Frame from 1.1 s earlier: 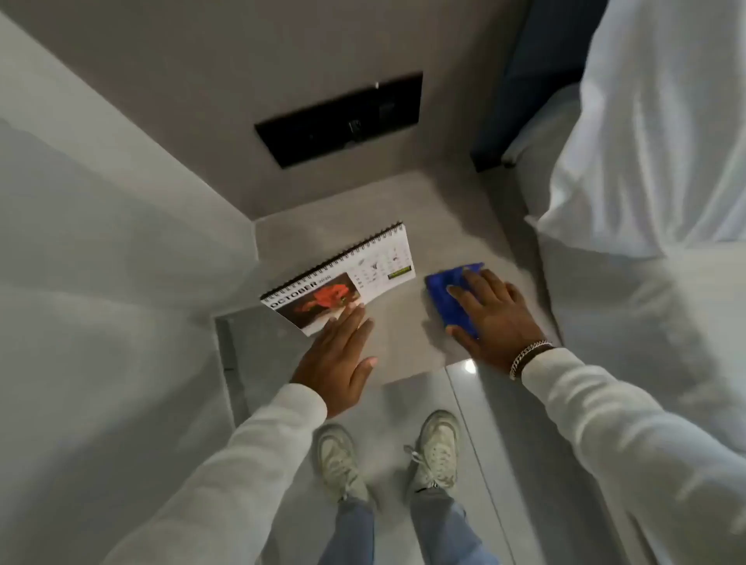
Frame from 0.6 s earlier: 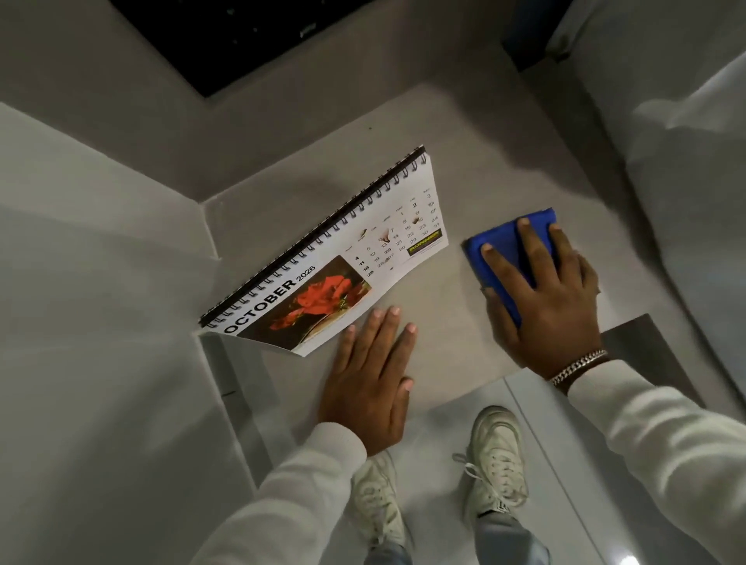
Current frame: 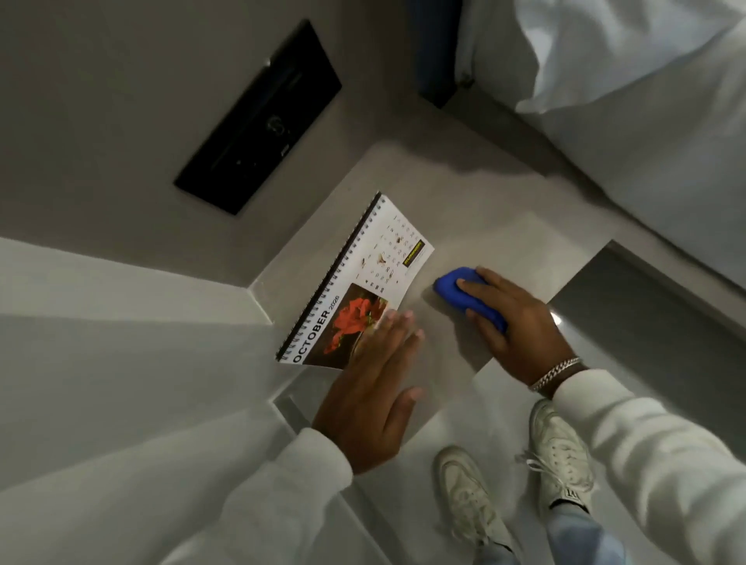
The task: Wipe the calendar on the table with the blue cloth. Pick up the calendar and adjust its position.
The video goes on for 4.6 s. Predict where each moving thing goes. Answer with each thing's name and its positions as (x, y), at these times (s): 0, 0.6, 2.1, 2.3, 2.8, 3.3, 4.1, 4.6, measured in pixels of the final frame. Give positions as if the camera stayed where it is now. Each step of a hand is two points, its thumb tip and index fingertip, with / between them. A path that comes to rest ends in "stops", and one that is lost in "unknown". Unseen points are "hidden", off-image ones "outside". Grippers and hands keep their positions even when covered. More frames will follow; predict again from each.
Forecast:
spiral desk calendar: (353, 288) (362, 282) (361, 275) (358, 275) (360, 270) (359, 275) (359, 279) (358, 293)
blue cloth: (466, 295) (414, 265) (373, 307) (385, 263) (378, 280) (411, 237) (499, 241) (501, 232)
left hand: (417, 384)/(416, 328) (376, 297)/(348, 218) (374, 294)/(351, 219) (373, 296)/(350, 218) (381, 300)/(355, 221) (379, 305)/(356, 219) (369, 286)/(322, 233) (298, 360)/(277, 358)
right hand: (476, 316)/(462, 283) (404, 276)/(424, 243) (353, 330)/(366, 298) (361, 284)/(377, 252) (350, 304)/(373, 270) (389, 264)/(409, 222) (484, 284)/(478, 244) (413, 226)/(387, 192)

